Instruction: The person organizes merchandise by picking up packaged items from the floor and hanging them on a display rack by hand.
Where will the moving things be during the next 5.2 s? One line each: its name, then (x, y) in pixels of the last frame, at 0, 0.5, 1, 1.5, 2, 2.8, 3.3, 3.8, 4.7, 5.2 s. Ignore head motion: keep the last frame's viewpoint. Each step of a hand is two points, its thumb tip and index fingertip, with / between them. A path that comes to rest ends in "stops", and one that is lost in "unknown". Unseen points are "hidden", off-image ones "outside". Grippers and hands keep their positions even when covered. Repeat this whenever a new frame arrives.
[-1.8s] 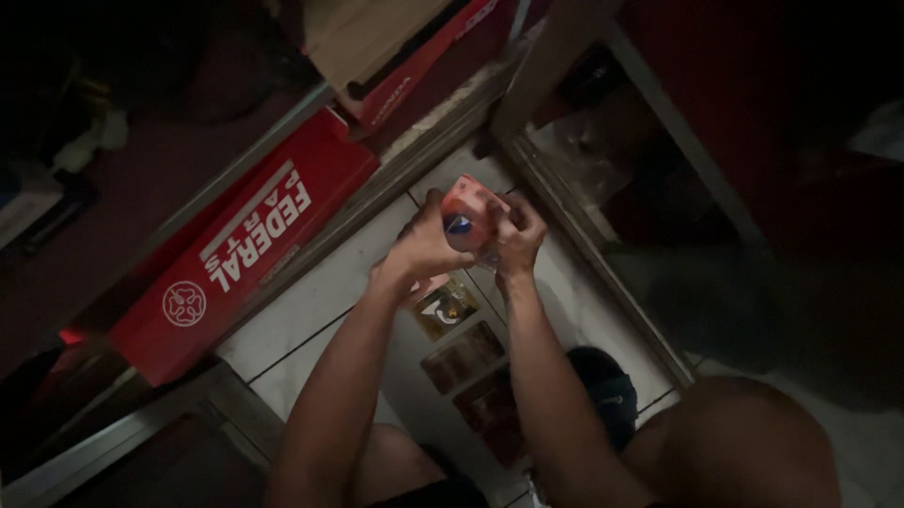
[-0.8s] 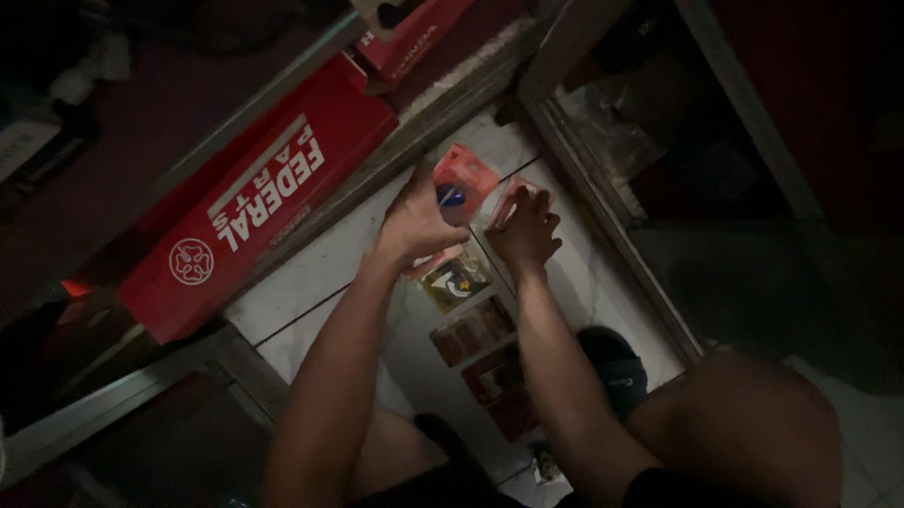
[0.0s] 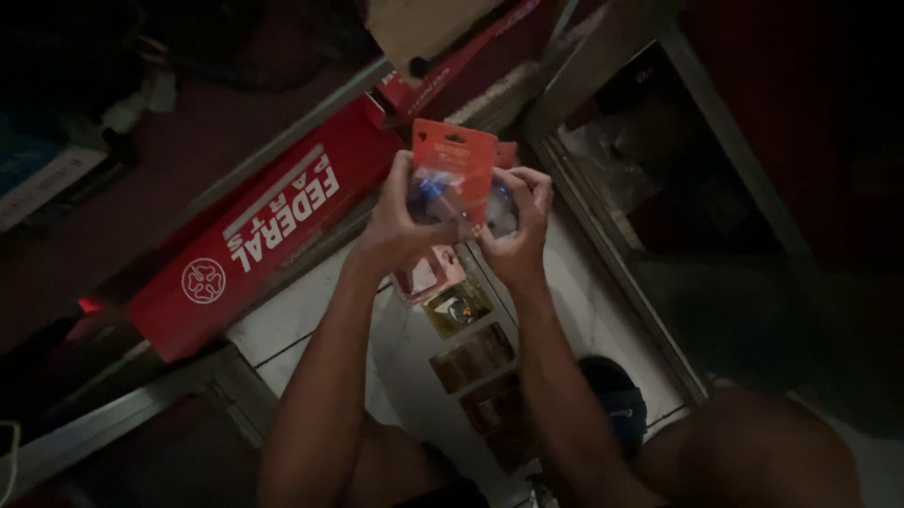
orange blister pack with blue bulb: (451, 181) (453, 237) (442, 299) (481, 347) (494, 357) (496, 338) (473, 314) (469, 310) (423, 242) (472, 236)
orange blister pack with blue bulb: (500, 195) (532, 264) (576, 315) (633, 282) (633, 277) (641, 275) (630, 269) (625, 244) (567, 190) hidden
left hand: (468, 233)/(436, 165) (455, 315)/(432, 188) (470, 399)/(412, 220) (549, 432)/(455, 313) (562, 441)/(471, 316) (562, 415)/(469, 298) (538, 373)/(448, 281) (537, 365)/(446, 273) (412, 267)/(388, 192) (469, 276)/(434, 204)
right hand: (467, 217)/(496, 173) (540, 272)/(618, 165) (626, 255)/(620, 238) (732, 215)/(709, 231) (755, 201)/(715, 254) (773, 189)/(721, 251) (767, 190)/(715, 211) (709, 187)/(699, 174) (563, 154)/(562, 147) (542, 128)/(531, 91)

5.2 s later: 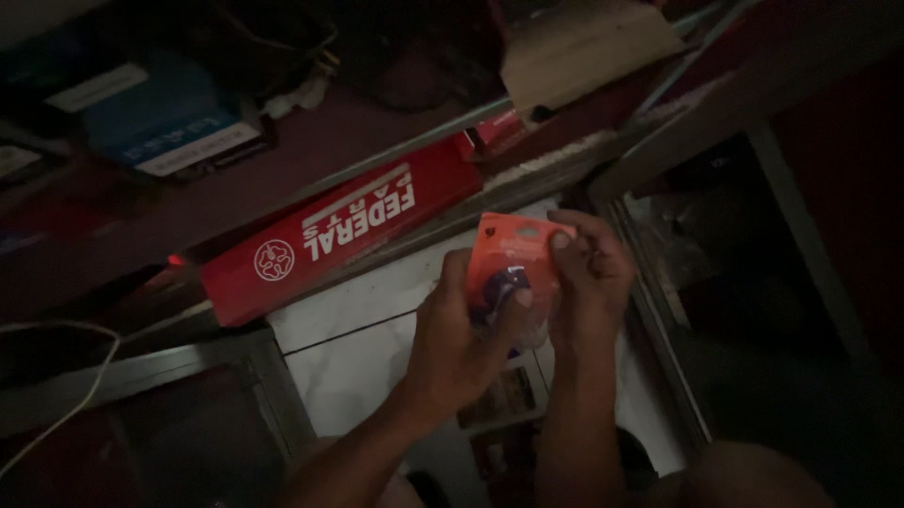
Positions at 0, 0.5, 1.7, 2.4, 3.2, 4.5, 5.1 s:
orange blister pack with blue bulb: (514, 279) (533, 279) (504, 141) (528, 119) (536, 123) (508, 94) (487, 123)
left hand: (528, 288)/(496, 254) (502, 243)/(496, 195) (484, 83)/(480, 101) (516, 58)/(511, 77) (525, 56)/(519, 78) (478, 34)/(479, 60) (454, 53)/(455, 83)
right hand: (567, 232)/(561, 215) (580, 220)/(576, 216) (578, 119)/(580, 121) (564, 170)/(589, 163) (516, 144)/(549, 152) (545, 34)/(536, 56) (501, 63)/(499, 91)

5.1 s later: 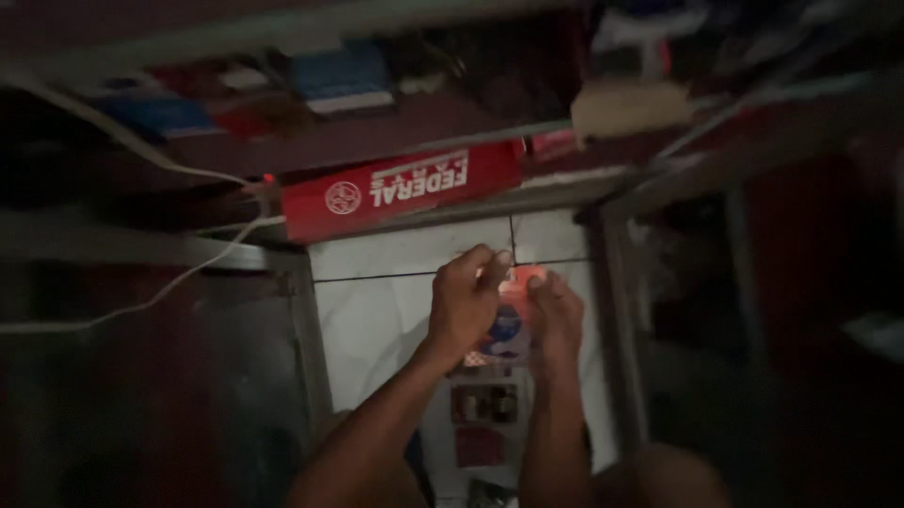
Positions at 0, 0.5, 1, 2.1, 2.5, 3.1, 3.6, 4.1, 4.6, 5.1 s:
orange blister pack with blue bulb: (508, 317) (425, 356) hidden hidden hidden hidden hidden hidden hidden hidden
left hand: (505, 256)/(495, 271) (271, 167)/(347, 190) unknown
right hand: (539, 279)/(527, 292) (509, 177)/(453, 219) unknown

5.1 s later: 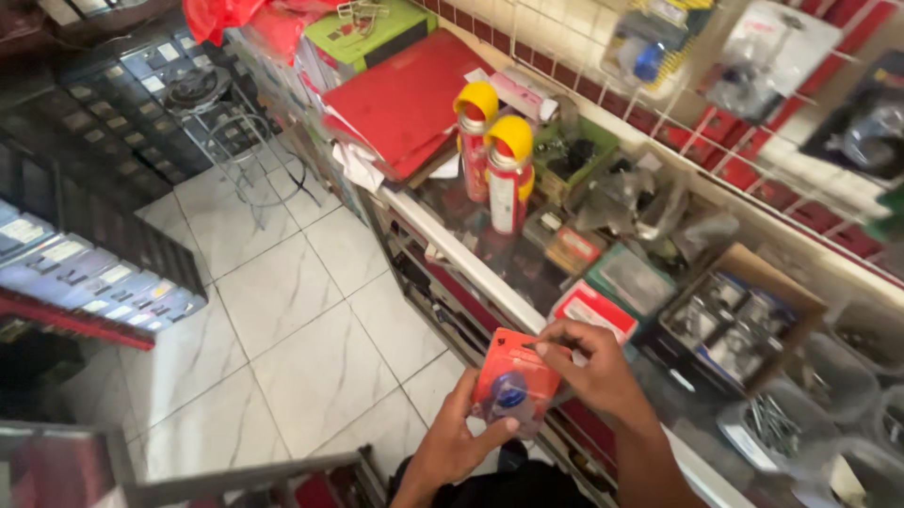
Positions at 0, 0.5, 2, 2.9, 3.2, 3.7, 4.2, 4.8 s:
orange blister pack with blue bulb: (516, 384) (461, 192) outside outside outside outside outside outside
left hand: (513, 427)/(504, 382) (431, 214)/(438, 180) (492, 7)/outside (549, 7)/outside outside outside (556, 18)/outside (501, 30)/outside
right hand: (539, 357)/(537, 352) (508, 182)/(512, 177) outside outside (539, 6)/outside (545, 30)/outside (534, 42)/outside (504, 93)/(542, 45)

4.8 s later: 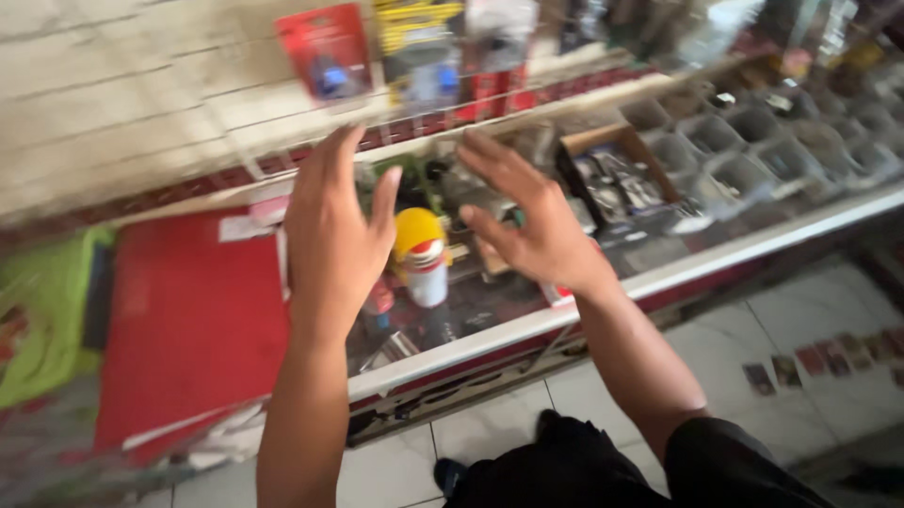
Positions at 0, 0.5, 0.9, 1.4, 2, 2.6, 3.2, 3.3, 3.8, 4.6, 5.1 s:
left hand: (397, 177)/(360, 130) (769, 284)/(769, 246) outside outside outside outside outside outside outside outside outside
right hand: (469, 220)/(463, 152) (741, 309)/(759, 266) outside outside outside outside outside outside outside outside outside

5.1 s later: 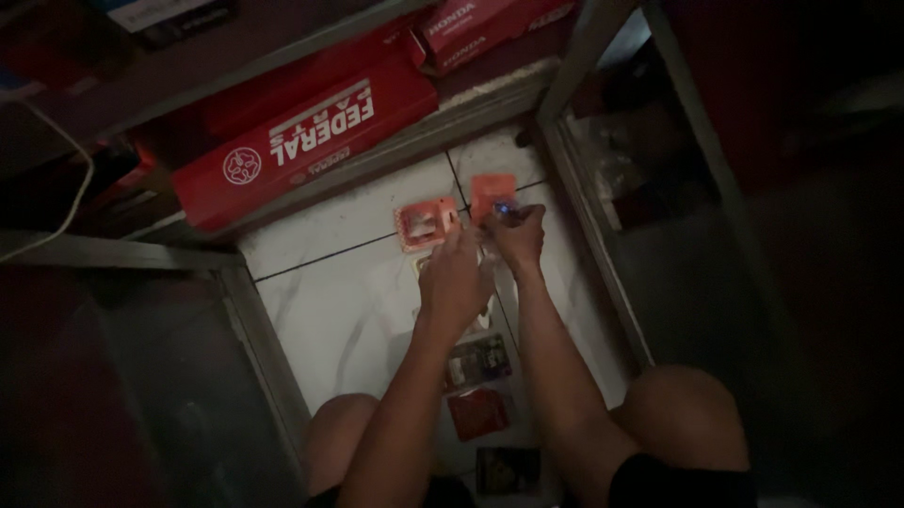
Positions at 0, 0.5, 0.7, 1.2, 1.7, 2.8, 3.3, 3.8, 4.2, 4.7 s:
orange blister pack with blue bulb: (494, 202) (494, 211) (480, 209) (475, 239) (496, 255) (373, 407) outside outside outside outside
left hand: (491, 261)/(472, 230) (508, 321)/(449, 203) (491, 284)/(434, 197) (503, 317)/(424, 228) (518, 333)/(391, 259) outside outside outside outside unknown
right hand: (486, 217)/(519, 213) (490, 279)/(516, 209) (468, 297)/(501, 211) (461, 297)/(491, 197) (501, 252)/(496, 246) unknown

